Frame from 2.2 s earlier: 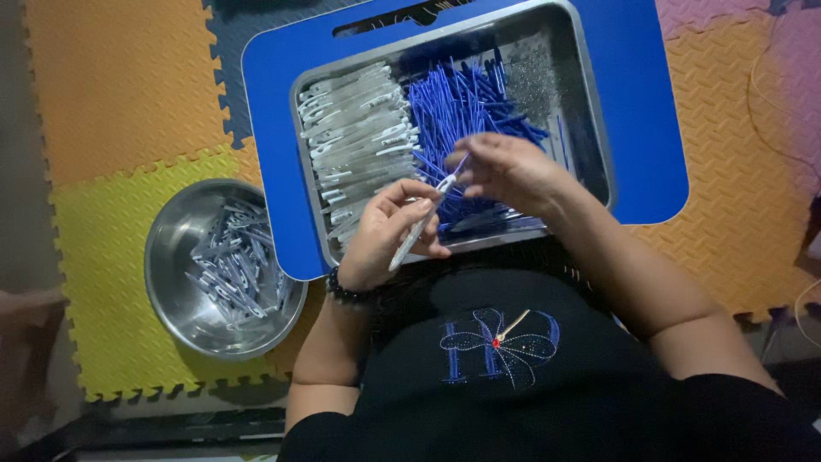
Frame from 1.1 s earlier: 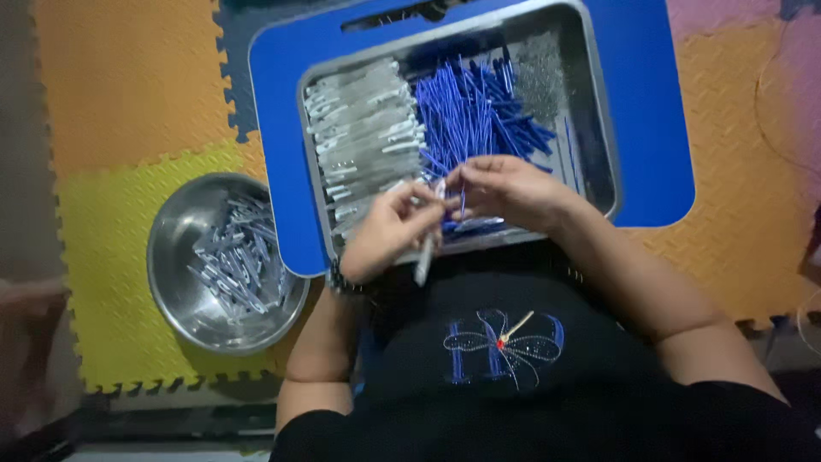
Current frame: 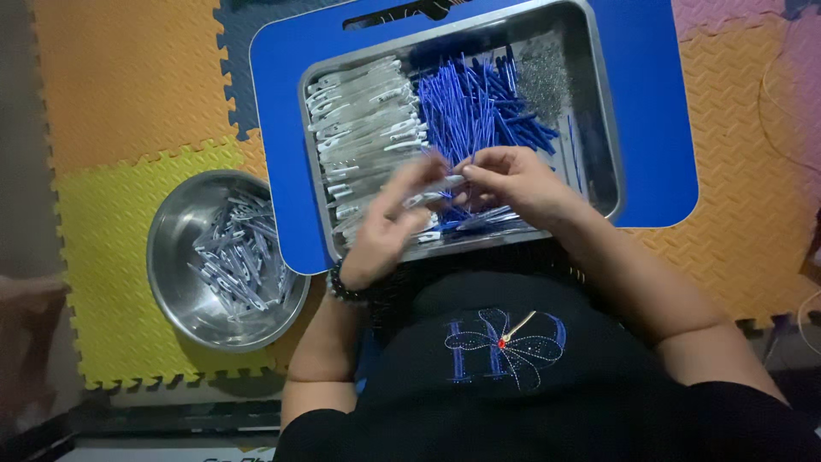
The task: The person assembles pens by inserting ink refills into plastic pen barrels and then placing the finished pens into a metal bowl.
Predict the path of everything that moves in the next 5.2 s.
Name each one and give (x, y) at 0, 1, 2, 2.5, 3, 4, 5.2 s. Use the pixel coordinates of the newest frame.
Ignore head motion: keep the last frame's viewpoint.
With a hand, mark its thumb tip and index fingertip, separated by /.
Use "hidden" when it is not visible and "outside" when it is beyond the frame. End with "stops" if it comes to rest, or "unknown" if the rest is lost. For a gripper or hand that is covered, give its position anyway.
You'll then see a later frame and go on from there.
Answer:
blue ink refill: (467, 193) (450, 144) (587, 94) (540, 129) (524, 143) (497, 126) (476, 144)
clear pen barrel with white clip: (423, 196) (382, 188) hidden hidden hidden hidden hidden
clear pen barrel with white clip: hidden hidden (502, 210) (463, 173) (463, 177) (450, 176) (445, 218)
left hand: (431, 210)/(435, 153) (375, 190)/(372, 177) (501, 210)/(510, 205) (465, 181)/(462, 148) (467, 185)/(468, 152) (448, 178)/(442, 143) (445, 204)/(451, 172)
right hand: (466, 170)/(465, 175) (443, 150)/(436, 145) (566, 98)/(569, 104) (486, 157)/(498, 143) (470, 165)/(484, 150) (481, 144)/(493, 90) (482, 132)/(473, 135)

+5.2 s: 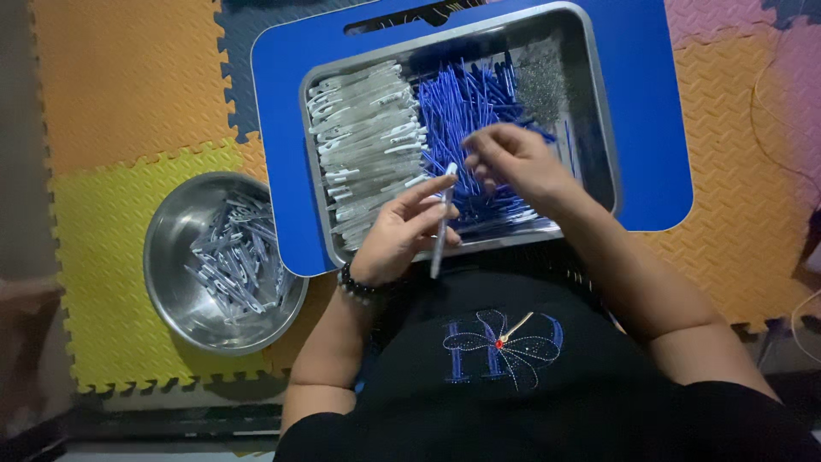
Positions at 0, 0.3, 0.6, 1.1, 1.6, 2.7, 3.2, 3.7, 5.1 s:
blue ink refill: (473, 149) (461, 172) (472, 161) (517, 114) (613, 62) (601, 82) (516, 149) (513, 160) (516, 139)
clear pen barrel with white clip: (443, 221) (438, 215) (426, 231) (400, 215) (382, 185) hidden hidden hidden hidden
clear pen barrel with white clip: hidden hidden hidden hidden hidden (478, 190) (465, 185) (463, 182) (464, 222)
left hand: (443, 207)/(450, 176) (442, 191)/(453, 178) (437, 207)/(448, 191) (405, 207)/(386, 158) (357, 209)/(395, 167) (483, 194)/(488, 166) (469, 181)/(461, 148) (467, 181)/(454, 148) (470, 227)/(475, 189)
right hand: (480, 137)/(471, 139) (461, 154)/(447, 175) (489, 130)/(475, 134) (510, 109)/(500, 119) (592, 67)/(587, 69) (550, 103)/(555, 99) (470, 168)/(479, 156) (468, 171)/(482, 161) (531, 93)/(521, 99)

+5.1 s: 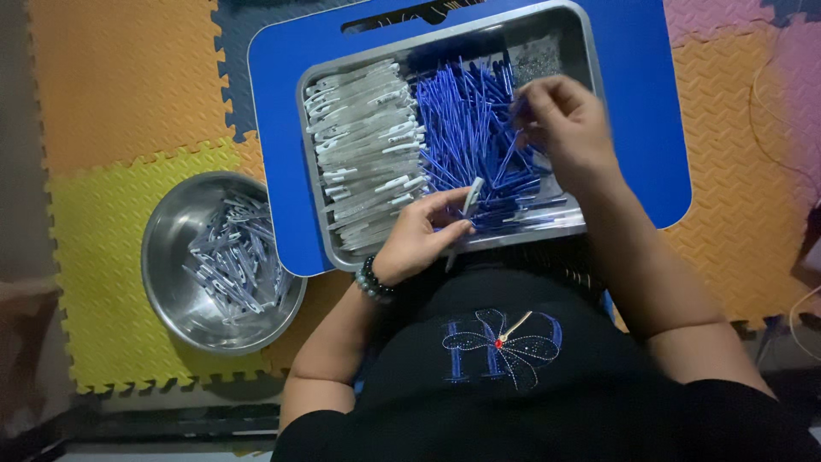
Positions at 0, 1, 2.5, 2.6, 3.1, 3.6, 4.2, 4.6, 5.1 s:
blue ink refill: (516, 139) hidden (512, 144) (494, 155) (574, 85) (601, 81) (608, 81) (613, 82) (620, 82)
clear pen barrel with white clip: (463, 222) (437, 222) (430, 222) (429, 226) (329, 188) (347, 196) stops
left hand: (469, 227)/(474, 189) (462, 202)/(470, 202) (446, 204)/(451, 199) (446, 208)/(451, 201) (327, 199)/(336, 178) (354, 202)/(351, 183) (199, 248)/(207, 249) (271, 277)/(279, 271) (272, 275)/(280, 284)
right hand: (531, 92)/(520, 99) (479, 162)/(469, 168) (496, 145)/(480, 155) (491, 144)/(477, 153) (545, 98)/(562, 88) (578, 86)/(584, 83) (588, 90)/(573, 99) (598, 90)/(580, 99) (595, 82)/(596, 85)

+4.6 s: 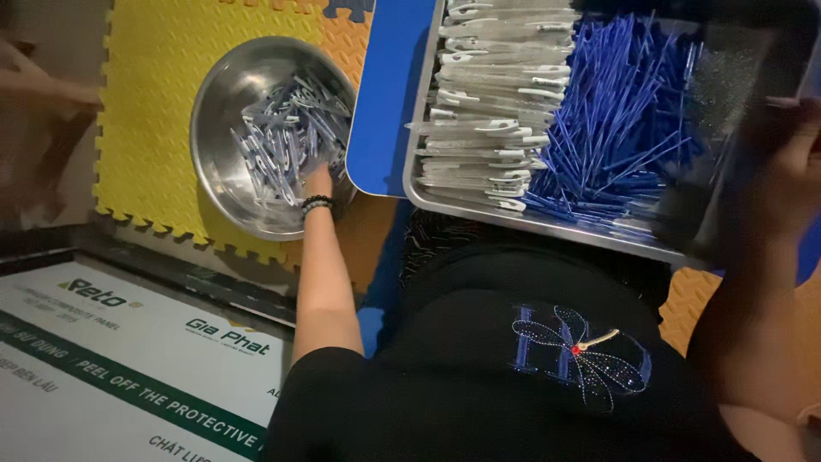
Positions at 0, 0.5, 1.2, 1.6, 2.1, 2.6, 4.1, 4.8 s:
blue ink refill: outside outside outside outside outside (789, 142) (681, 200) (683, 152)
clear pen barrel with white clip: hidden hidden hidden (275, 103) (568, 208) (594, 174) (592, 175) (593, 198)
clear pen barrel with white clip: hidden hidden hidden (284, 102) (598, 213) (618, 212) stops
left hand: (325, 174)/(333, 172) (327, 173)/(330, 185) (332, 174)/(338, 175) (292, 103)/(286, 104) (571, 215)/(593, 205) (594, 172)/(612, 153) (597, 167)/(604, 139) (591, 196)/(608, 165)
right hand: (812, 111)/(778, 113) outside outside outside outside (697, 155)/(726, 146) (624, 160)/(630, 162) (646, 138)/(637, 141)

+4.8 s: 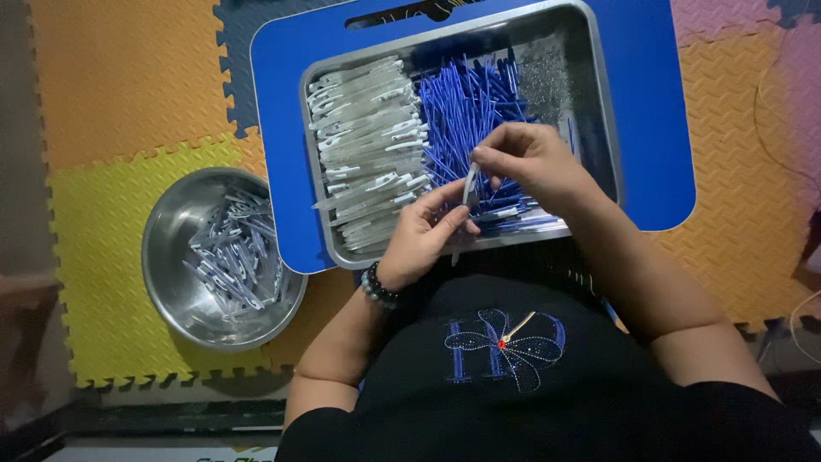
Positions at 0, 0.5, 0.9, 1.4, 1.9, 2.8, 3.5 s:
blue ink refill: (506, 154) (501, 129) (493, 152) (484, 178) (514, 139) (515, 137) (580, 75)
clear pen barrel with white clip: (466, 212) (451, 225) (452, 226) (454, 248) (414, 237) (405, 203) hidden
left hand: (466, 210)/(469, 181) (449, 218)/(457, 190) (456, 201)/(463, 187) (464, 220)/(473, 212) (421, 222)/(410, 165) (420, 209)/(424, 189) (263, 181)/(268, 143)
right hand: (475, 154)/(474, 157) (509, 114)/(504, 116) (474, 160)/(451, 183) (496, 140)/(473, 149) (505, 128)/(492, 133) (500, 139)/(493, 143) (553, 91)/(548, 85)

